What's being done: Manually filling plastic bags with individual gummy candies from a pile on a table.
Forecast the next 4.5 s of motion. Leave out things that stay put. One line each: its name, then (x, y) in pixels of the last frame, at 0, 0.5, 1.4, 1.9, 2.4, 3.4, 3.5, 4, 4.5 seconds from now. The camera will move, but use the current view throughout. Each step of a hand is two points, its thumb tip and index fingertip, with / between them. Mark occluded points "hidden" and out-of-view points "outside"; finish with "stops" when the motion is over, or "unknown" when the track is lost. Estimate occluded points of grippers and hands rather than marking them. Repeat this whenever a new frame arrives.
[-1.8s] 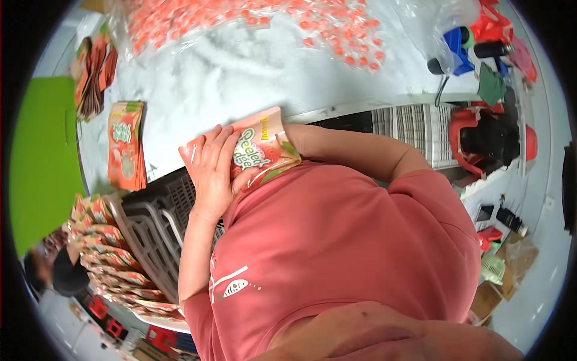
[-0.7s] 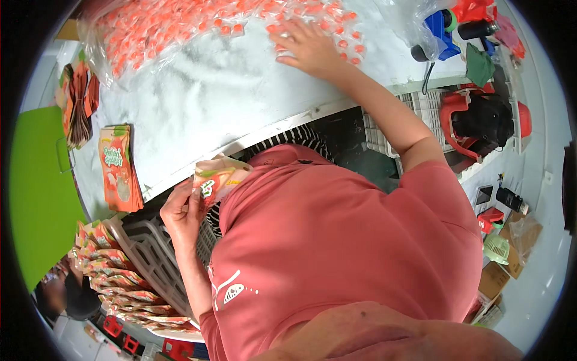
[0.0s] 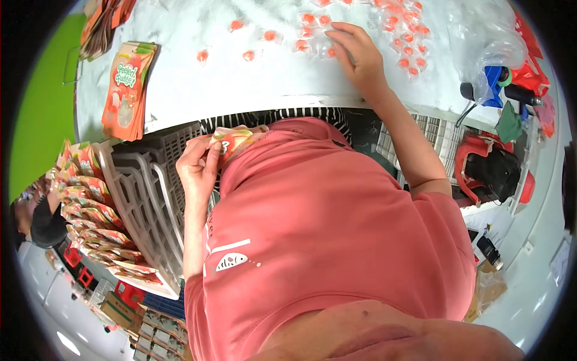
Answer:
orange gummy pouch: (233, 142) (234, 148) (240, 147) (242, 149) (247, 149) stops
small cluster of wrapped red gummies: (313, 32) (329, 38) stops
left hand: (218, 145)/(217, 139) (223, 152)/(221, 147) (230, 149)/(228, 143) (233, 152)/(231, 145) (236, 153)/(235, 146) (235, 148)/(234, 140) (237, 149)/(235, 140) stops
right hand: (338, 45)/(331, 34) (283, 58)/(270, 42) (280, 58)/(271, 46) (270, 65)/(260, 57) (266, 69)/(258, 54) (359, 38)/(348, 27) (353, 32)/(345, 19) (358, 22)/(353, 13) (370, 30)/(365, 21)

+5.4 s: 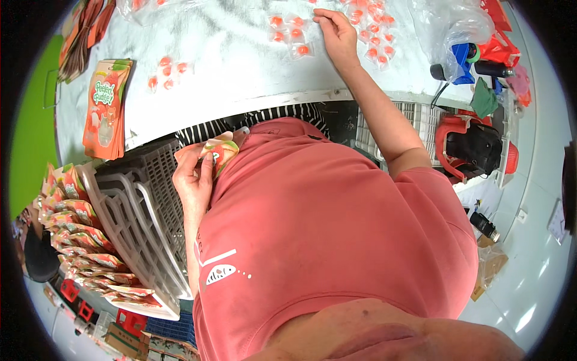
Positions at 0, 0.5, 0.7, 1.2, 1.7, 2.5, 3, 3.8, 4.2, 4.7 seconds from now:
small cluster of wrapped red gummies: (290, 33) (282, 34) (235, 45) (194, 60) stops
right hand: (322, 20)/(315, 13) (266, 39)/(267, 23) (225, 58)/(220, 40) (217, 18)/(210, 9) (270, 27)/(259, 15) (300, 24)/(293, 15) (301, 44)/(300, 33) (249, 54)/(247, 25) (255, 62)/(252, 25) (222, 60)/(205, 31)

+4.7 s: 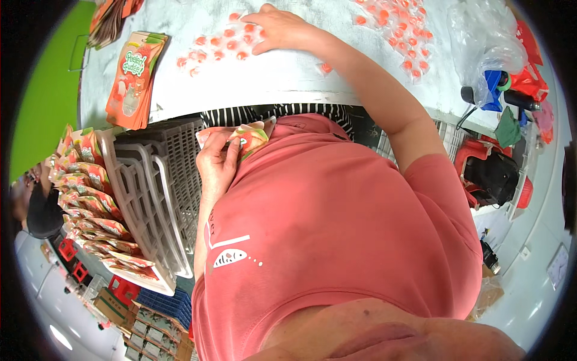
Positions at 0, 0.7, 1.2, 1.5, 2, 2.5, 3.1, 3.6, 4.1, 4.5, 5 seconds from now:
small cluster of wrapped red gummies: hidden hidden hidden (346, 42) (346, 42) (346, 42) (346, 42) (346, 42) (346, 42) (346, 42) (324, 54)
right hand: (256, 49)/(243, 18) (354, 27)/(355, 16) (359, 5)/(361, 4) (362, 20)/(364, 22) (369, 14)/(373, 16) (366, 23)/(366, 23) (364, 49)/(365, 43) (357, 34)/(353, 24) (359, 55)/(357, 44) (355, 58)/(358, 43) (314, 59)/(311, 43)

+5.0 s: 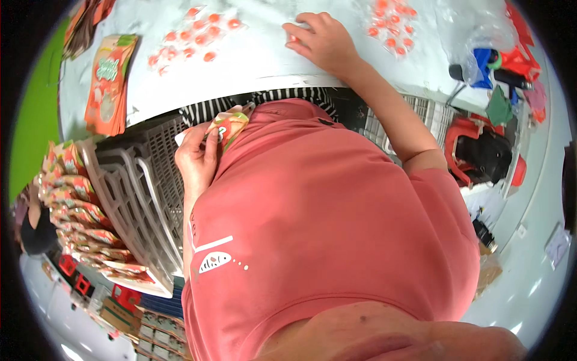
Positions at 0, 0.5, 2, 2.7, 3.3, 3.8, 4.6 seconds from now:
orange gummy pouch: (227, 126) (195, 125) (180, 78) (143, 102) (173, 77) (183, 60) (186, 52)
handful of wrapped red gummies: (192, 40) (192, 40) hidden (204, 39) outside outside outside
small cluster of wrapped red gummies: (300, 36) (280, 17) hidden hidden hidden hidden hidden
left hand: (213, 131)/(212, 124) (180, 127)/(178, 117) (164, 79)/(158, 71) (136, 113)/(130, 108) (161, 79)/(154, 68) (170, 57)/(165, 48) (172, 55)/(168, 45)
right hand: (290, 43)/(286, 26) (271, 24)/(269, 18) (168, 1)/(159, 9) (206, 54)/(192, 40) outside outside outside

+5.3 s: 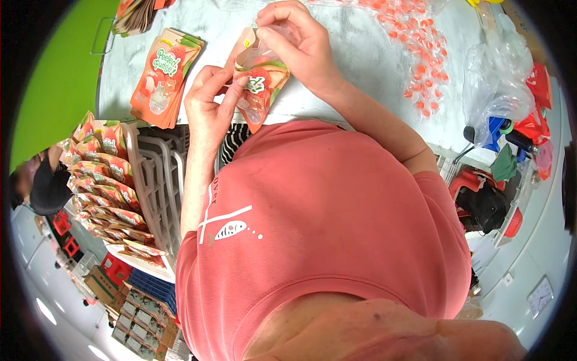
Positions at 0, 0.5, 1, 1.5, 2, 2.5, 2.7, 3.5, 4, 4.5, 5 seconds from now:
orange gummy pouch: (259, 81) (261, 86) (154, 106) (185, 102) (226, 86) (233, 93) (213, 79) (220, 98) (242, 106) (262, 122) (254, 114)
few wrapped red gummies: hidden hidden (232, 75) (243, 49) (212, 32) hidden hidden hidden hidden hidden hidden
left hand: (244, 81)/(241, 69) (248, 83)/(244, 67) (146, 127)/(138, 120) (176, 117)/(169, 111) (213, 88)/(206, 77) (219, 90)/(213, 80) (198, 98)/(191, 94) (207, 107)/(197, 95) (229, 105)/(218, 83) (254, 108)/(265, 95) (237, 109)/(244, 95)
right hand: (263, 35)/(257, 27) (236, 17)/(219, 1) (236, 86)/(227, 58) (231, 53)/(234, 50) (195, 25)/(195, 30) (218, 59)/(201, 48) (290, 16)/(273, 6) (250, 46)/(240, 38) (264, 110)/(256, 106) (278, 142)/(271, 132) (271, 138)/(263, 129)

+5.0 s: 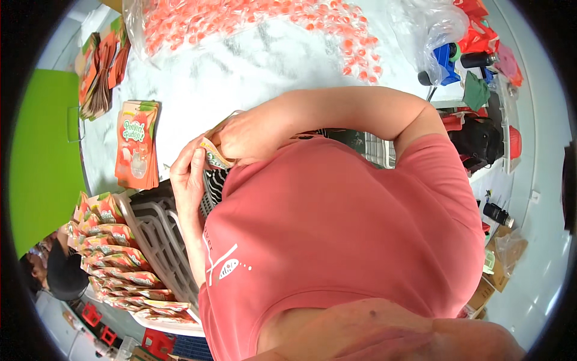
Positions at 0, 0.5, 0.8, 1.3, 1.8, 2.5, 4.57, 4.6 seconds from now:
orange gummy pouch: (215, 149) (222, 155) (224, 156) (228, 155) (219, 151) (229, 151) stops
left hand: (199, 150)/(202, 136) (209, 151)/(214, 138) (211, 152)/(216, 139) (211, 152)/(217, 138) (203, 152)/(207, 138) (209, 152)/(212, 137) (207, 149)/(206, 144) (207, 149)/(205, 144)
right hand: (235, 162)/(227, 159) (241, 166)/(237, 160) (255, 161)/(241, 157) (254, 165)/(246, 157) (245, 158)/(239, 151) (254, 155)/(242, 153) (229, 140)/(230, 132) (229, 142)/(231, 133)

